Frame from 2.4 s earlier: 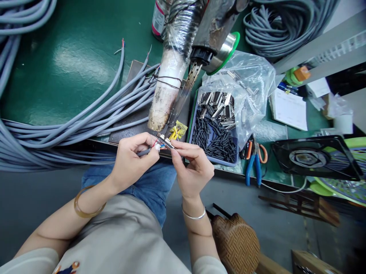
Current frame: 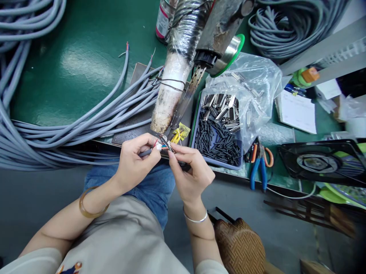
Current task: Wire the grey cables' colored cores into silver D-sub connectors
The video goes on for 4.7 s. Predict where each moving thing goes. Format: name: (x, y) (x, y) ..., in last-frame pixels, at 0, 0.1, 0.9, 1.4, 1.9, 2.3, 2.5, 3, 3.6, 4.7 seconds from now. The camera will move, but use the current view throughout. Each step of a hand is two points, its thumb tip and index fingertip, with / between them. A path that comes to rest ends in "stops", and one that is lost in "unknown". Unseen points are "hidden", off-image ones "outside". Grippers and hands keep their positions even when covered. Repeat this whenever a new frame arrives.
thin solder wire: hidden hidden hidden hidden (196, 138) (186, 142) (186, 141) (186, 140) stops
left hand: (161, 148)/(160, 152) (162, 150)/(160, 152) (164, 148)/(160, 150) (164, 147)/(159, 150) (163, 152)/(156, 154) (165, 153)/(156, 154) (165, 149)/(158, 149) (165, 144)/(157, 146) (168, 149)/(157, 149) (170, 148)/(159, 148)
right hand: (170, 153)/(172, 159) (171, 154)/(172, 160) (170, 150)/(172, 154) (170, 151)/(172, 158) (202, 170)/(215, 163) (173, 156)/(173, 160) (172, 154)/(172, 160) (171, 151)/(173, 157) (172, 153)/(172, 159) (170, 153)/(170, 157)

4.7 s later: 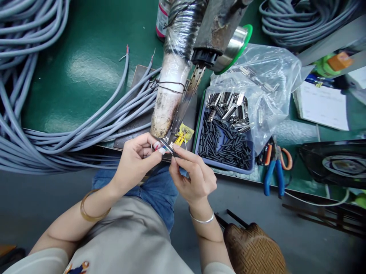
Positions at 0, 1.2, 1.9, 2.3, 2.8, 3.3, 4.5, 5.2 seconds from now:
silver D-sub connector: (167, 146) (166, 161) (163, 152) (166, 146) (169, 145) (167, 146) (168, 147) (168, 165)
grey cable with colored cores: (148, 155) (142, 174) (143, 167) (147, 160) (147, 156) (146, 159) (148, 161) (140, 172)
thin solder wire: (186, 142) (190, 155) (182, 146) hidden hidden hidden hidden (181, 151)
left hand: (170, 153)/(159, 154) (162, 172)/(163, 172) (159, 164)/(159, 164) (158, 154)/(162, 156) (159, 151)/(162, 153) (158, 154)/(159, 156) (161, 156)/(162, 160) (158, 177)/(156, 170)
right hand: (171, 158)/(170, 162) (168, 174)/(168, 183) (172, 164)/(172, 167) (172, 158)/(172, 163) (171, 154)/(172, 158) (172, 157)/(172, 161) (175, 161)/(177, 165) (175, 174)/(175, 179)

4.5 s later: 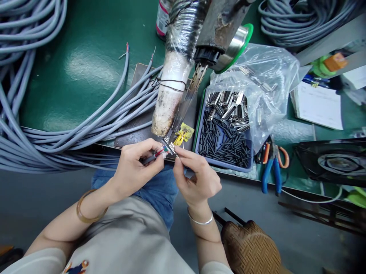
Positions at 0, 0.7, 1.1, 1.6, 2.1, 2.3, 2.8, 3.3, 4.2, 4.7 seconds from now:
silver D-sub connector: (169, 146) (169, 163) (168, 163) (172, 163) (171, 161) (172, 163) (166, 152) (168, 155) (166, 158) (166, 157)
grey cable with colored cores: (149, 159) (142, 170) (143, 174) (146, 175) (146, 173) (146, 173) (143, 165) stops
thin solder wire: hidden (183, 150) (187, 152) (208, 151) (234, 173) (199, 159) hidden hidden hidden hidden
left hand: (162, 155)/(163, 158) (159, 176)/(157, 169) (158, 183)/(159, 180) (163, 179)/(162, 178) (162, 176)/(162, 175) (163, 176)/(160, 174) (165, 167)/(157, 163) (155, 173)/(157, 168) (159, 171)/(153, 165) (159, 169)/(156, 165)
right hand: (176, 159)/(178, 163) (176, 172)/(177, 178) (177, 172)/(179, 179) (214, 198)/(214, 196) (209, 189)/(213, 181) (188, 176)/(187, 177) (174, 165)/(173, 170) (175, 168)/(175, 174) (173, 171)/(173, 175) (174, 170)/(173, 173)

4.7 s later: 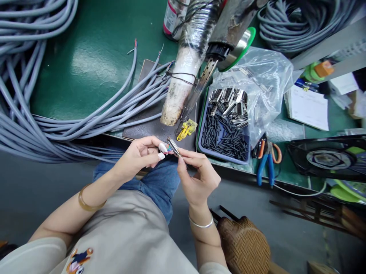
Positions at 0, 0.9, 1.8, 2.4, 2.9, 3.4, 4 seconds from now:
silver D-sub connector: (173, 147) (172, 149) (176, 144) (175, 134) stops
grey cable with colored cores: (151, 153) (150, 154) (155, 152) (154, 144) stops
left hand: (167, 157)/(163, 154) (166, 155)/(164, 150) (175, 152)/(165, 152) (169, 143)/(166, 143) (169, 142)/(168, 142) stops
right hand: (179, 159)/(179, 161) (179, 159)/(179, 162) (181, 157)/(181, 161) (180, 147)/(180, 149) (179, 144)/(181, 145) (179, 144)/(182, 148) (178, 142)/(180, 145)

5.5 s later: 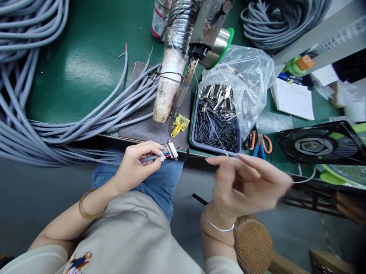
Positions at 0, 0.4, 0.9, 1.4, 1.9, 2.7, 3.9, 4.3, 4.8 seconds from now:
silver D-sub connector: (172, 150) (171, 155) outside (170, 155) (173, 163) (169, 161) (167, 143) (169, 139) (170, 131)
grey cable with colored cores: (149, 158) (147, 162) (137, 250) (146, 156) (152, 162) (148, 162) (146, 153) (147, 148) (150, 141)
thin solder wire: hidden (196, 149) (215, 123) (210, 128) (181, 139) (182, 141) (188, 138) (180, 132) (181, 124)
small black heat-shrink sleeve: hidden hidden (216, 130) (200, 141) (176, 156) (165, 163) hidden hidden hidden
left hand: (163, 159)/(162, 161) (161, 164)/(161, 162) outside (166, 157)/(163, 154) (169, 168)/(168, 166) (167, 169)/(161, 163) (166, 153)/(161, 152) (166, 147)/(160, 146) (161, 137)/(162, 140)

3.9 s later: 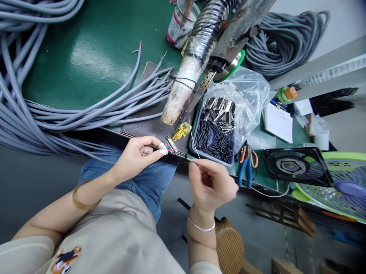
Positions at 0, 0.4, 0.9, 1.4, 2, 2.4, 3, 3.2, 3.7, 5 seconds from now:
silver D-sub connector: (172, 145) (173, 141) (175, 134) (177, 131) (177, 130) (176, 131) (175, 131) (177, 131) (175, 135) hidden
grey cable with colored cores: (149, 152) (151, 147) (154, 141) (154, 136) (153, 136) (153, 137) (153, 139) (153, 138) (155, 144) (54, 21)
thin solder wire: (194, 143) (185, 136) (187, 128) hidden hidden hidden hidden hidden (188, 131) (274, 175)
left hand: (170, 154)/(164, 153) (171, 148)/(164, 147) (165, 138)/(166, 142) (167, 134)/(167, 139) (167, 134)/(167, 137) (166, 135)/(166, 138) (167, 135)/(165, 137) (168, 134)/(167, 136) (168, 140)/(168, 144) (82, 49)/(84, 77)
right hand: (189, 163)/(189, 160) (180, 154)/(180, 154) (180, 148)/(182, 151) (180, 145)/(183, 148) (180, 141)/(180, 143) (179, 141)/(179, 143) (178, 140)/(180, 142) (178, 139)/(179, 140) (180, 144)/(179, 149) unknown

